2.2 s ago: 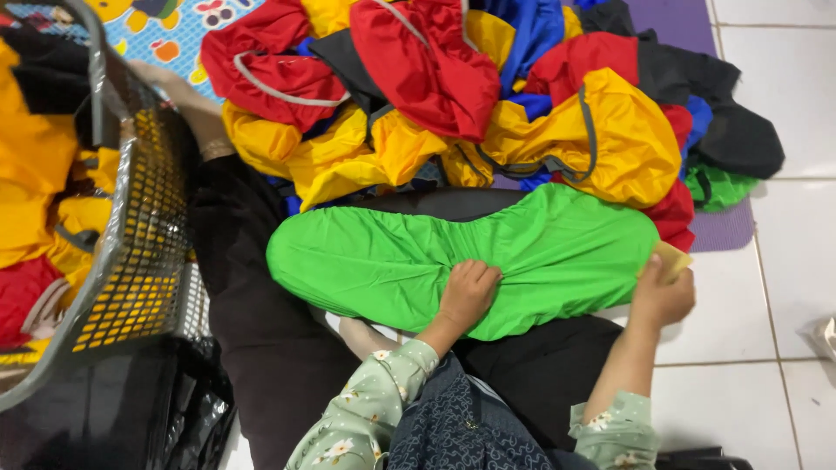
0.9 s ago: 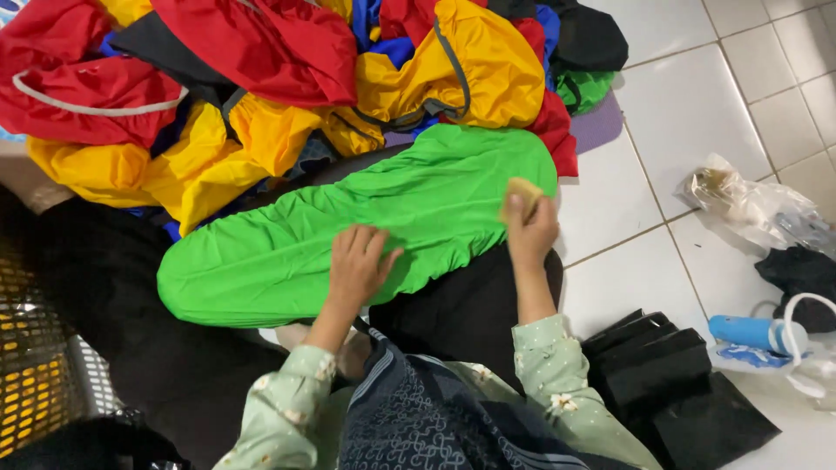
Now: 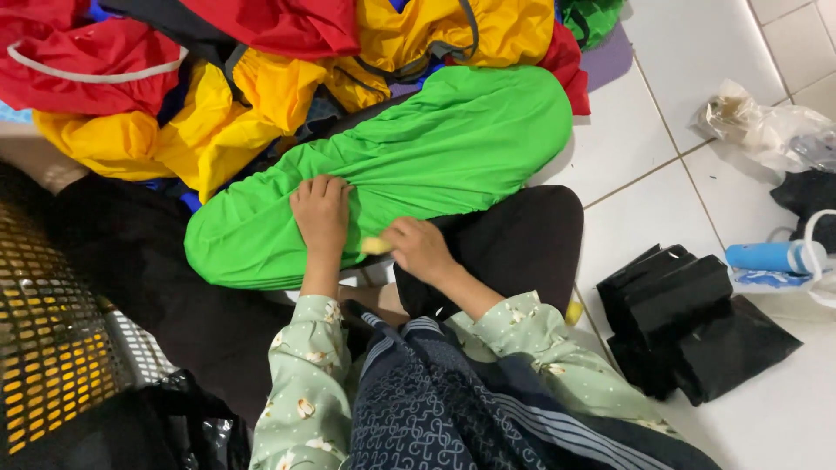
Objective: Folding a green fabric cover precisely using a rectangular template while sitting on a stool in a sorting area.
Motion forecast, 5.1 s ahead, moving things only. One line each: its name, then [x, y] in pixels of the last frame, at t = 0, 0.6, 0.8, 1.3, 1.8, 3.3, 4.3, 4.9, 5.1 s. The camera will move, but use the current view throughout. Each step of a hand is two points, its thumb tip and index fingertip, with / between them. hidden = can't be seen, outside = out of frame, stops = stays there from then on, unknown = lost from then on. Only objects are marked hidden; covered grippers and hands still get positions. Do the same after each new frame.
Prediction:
small yellow sponge block: [376, 245] [398, 231] [311, 282] [380, 223] [337, 234] [187, 224] [172, 270] [209, 252] [228, 246]
left hand: [351, 190]/[341, 186] [216, 264]/[194, 267] [239, 252]/[206, 252] [387, 259]/[370, 233] [339, 227]/[333, 213] [174, 222]/[166, 221] [182, 248]/[170, 256] [207, 247]/[202, 251] [246, 249]/[236, 250]
right hand: [390, 245]/[394, 237] [400, 239]/[418, 232] [326, 289]/[331, 272] [382, 231]/[402, 231] [361, 218]/[360, 212] stops

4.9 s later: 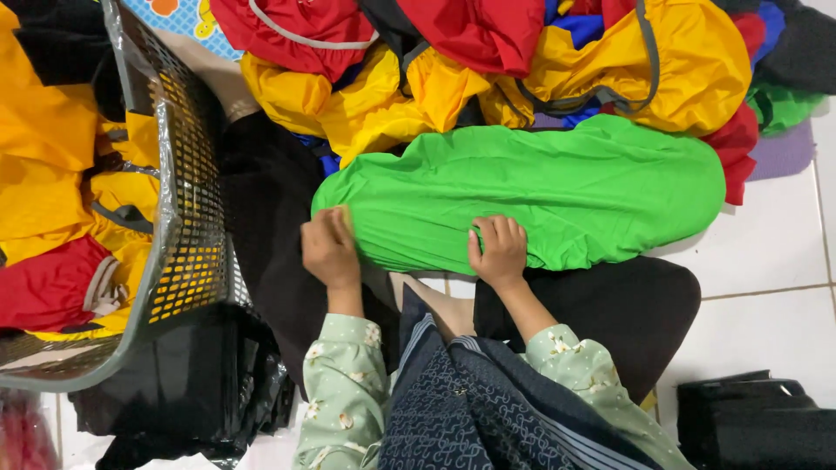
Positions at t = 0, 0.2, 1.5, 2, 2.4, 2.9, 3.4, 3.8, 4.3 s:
small yellow sponge block: [340, 215] [357, 216] [457, 227] [453, 228] [553, 183] [435, 238] [619, 189] [599, 185] [595, 200]
left hand: [341, 211]/[334, 213] [371, 224]/[362, 222] [354, 186]/[360, 175] [234, 107]/[234, 109] [227, 111]/[215, 107] [237, 106]/[237, 110] [228, 100]/[221, 96] [226, 105]/[214, 101] [272, 167]/[255, 152]
right hand: [472, 232]/[476, 224] [473, 230]/[477, 223] [463, 227]/[469, 206] [467, 230]/[483, 219] [554, 187]/[571, 185] [444, 238]/[460, 228] [628, 192]/[645, 204] [600, 192]/[617, 202] [590, 208]/[610, 199]

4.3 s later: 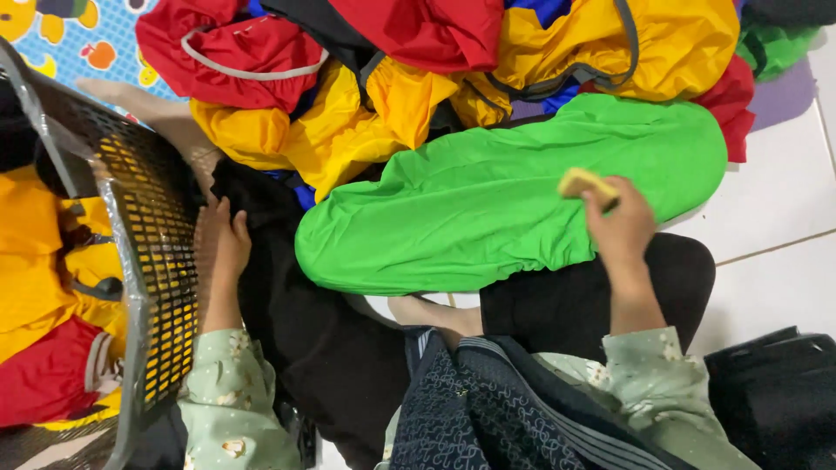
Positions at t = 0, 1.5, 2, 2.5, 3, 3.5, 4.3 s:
green fabric seat cover: [509, 196] [509, 196] [484, 201] [490, 191] [489, 206] stops
small yellow sponge block: [587, 187] [654, 184] [565, 199] [506, 227] [550, 191] [677, 160] [576, 180]
left hand: [244, 209]/[224, 196] [450, 286]/[455, 261] [436, 264]/[422, 248] [482, 234]/[480, 235] [486, 273]/[485, 271] [489, 275]/[485, 274] [290, 210]/[298, 208]
right hand: [583, 196]/[602, 183] [635, 185]/[651, 188] [567, 211]/[573, 212] [513, 226]/[522, 213] [548, 201]/[563, 192] [663, 160]/[676, 168] [565, 184]/[585, 186]

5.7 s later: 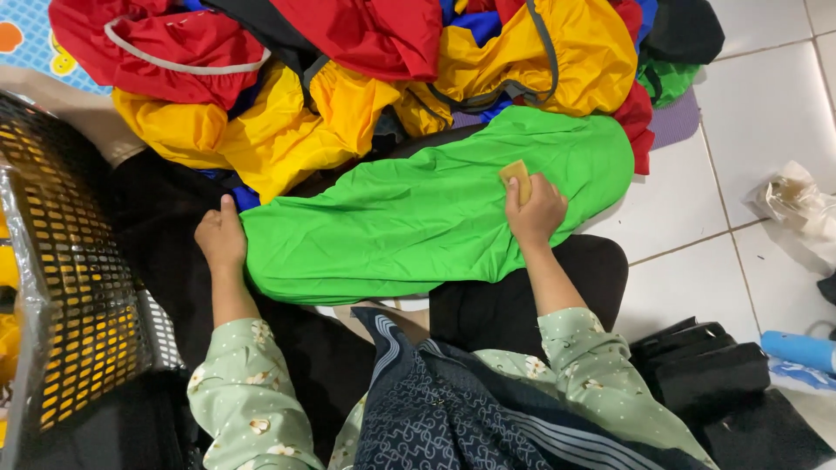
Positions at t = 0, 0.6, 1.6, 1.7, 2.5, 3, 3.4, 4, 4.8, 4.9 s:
green fabric seat cover: [438, 215] [456, 217] [471, 218] [470, 217] [489, 207] [486, 203] [648, 179] [421, 202] [404, 196] [408, 191]
small yellow sponge block: [516, 179] [516, 178] [517, 177] [514, 176] [581, 173] [620, 162] [811, 147] [612, 100] [539, 162] [541, 158]
yellow fabric seat cover: [313, 131] [313, 131] [313, 131] [313, 131] [313, 131] [313, 131] [313, 131] [313, 131] [297, 126] [287, 134]
left hand: [225, 197]/[233, 224] [213, 248]/[240, 272] [290, 306]/[258, 291] [290, 304]/[272, 313] [403, 245]/[400, 230] [422, 237]/[421, 240] [493, 273]/[496, 268] [317, 245]/[295, 240] [289, 128]/[285, 124] [252, 135]/[244, 129]
right hand: [512, 180]/[525, 189] [509, 180]/[525, 187] [516, 179]/[528, 189] [515, 179]/[526, 188] [571, 172]/[595, 171] [612, 169]/[634, 158] [783, 149]/[831, 143] [602, 109]/[624, 72] [535, 170]/[537, 142] [538, 166]/[537, 141]

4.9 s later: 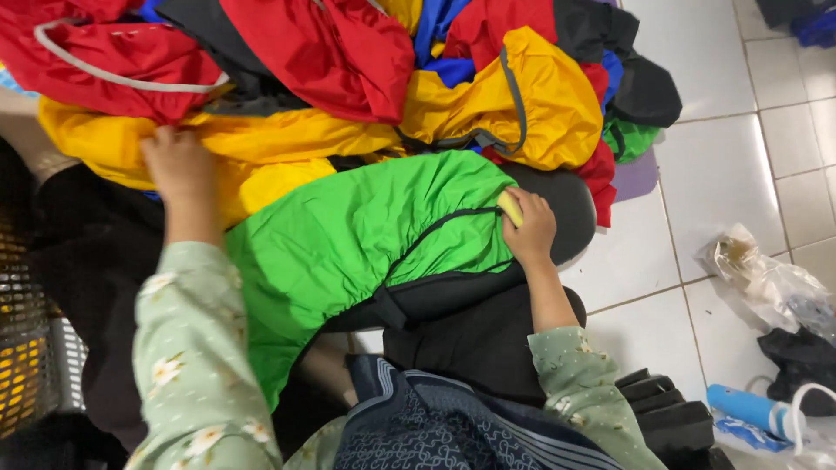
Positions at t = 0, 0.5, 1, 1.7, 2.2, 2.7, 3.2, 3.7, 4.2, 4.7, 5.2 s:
green fabric seat cover: [372, 228] [359, 243] [408, 305] [355, 318] [370, 285] [396, 221] [383, 210] [404, 206] [397, 216] [378, 218] [394, 223]
small yellow sponge block: [509, 208] [557, 200] [709, 226] [597, 283] [654, 223] [607, 261] [575, 287] [626, 244] [639, 267] [528, 233] [586, 237]
left hand: [209, 154]/[201, 146] [325, 354]/[331, 318] [109, 387]/[124, 349] [113, 389]/[64, 268] [60, 307]/[97, 248] [119, 314]/[136, 325] [266, 330]/[251, 339] [413, 245]/[421, 242] [487, 281]/[506, 256] [498, 273]/[504, 268] [503, 273]/[509, 266]
right hand: [506, 216]/[507, 191] [543, 211]/[554, 185] [699, 247]/[717, 206] [617, 302]/[598, 281] [638, 242]/[633, 204] [628, 226]/[636, 226] [559, 278]/[576, 274] [617, 245]/[629, 234] [630, 270]/[651, 249] [526, 242]/[538, 239] [600, 236]/[617, 244]

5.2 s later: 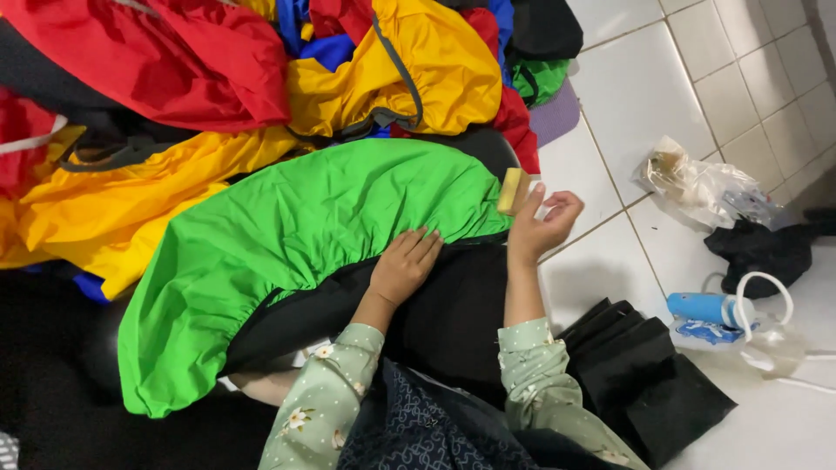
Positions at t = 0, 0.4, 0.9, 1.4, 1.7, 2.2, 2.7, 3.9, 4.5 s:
green fabric seat cover: [313, 228] [314, 218] [326, 220] [324, 219] [322, 218] [322, 212] [313, 224] [322, 242] [329, 239]
small yellow sponge block: [512, 191] [491, 197] [455, 221] [423, 213] [473, 149] [448, 152] [398, 180] [368, 165] [304, 265]
left hand: [439, 249]/[442, 240] [438, 249]/[442, 243] [435, 244]/[439, 241] [437, 243]/[440, 241] [424, 246]/[426, 237] [380, 250]/[378, 246] [357, 271]/[348, 245] [349, 302]/[328, 274] [170, 284]/[136, 264]
right hand: [525, 186]/[543, 191] [477, 205]/[500, 194] [454, 223]/[469, 214] [429, 212]/[435, 197] [468, 145]/[477, 140] [433, 158]/[446, 143] [391, 183]/[400, 164] [358, 168]/[367, 149] [302, 282]/[288, 252]

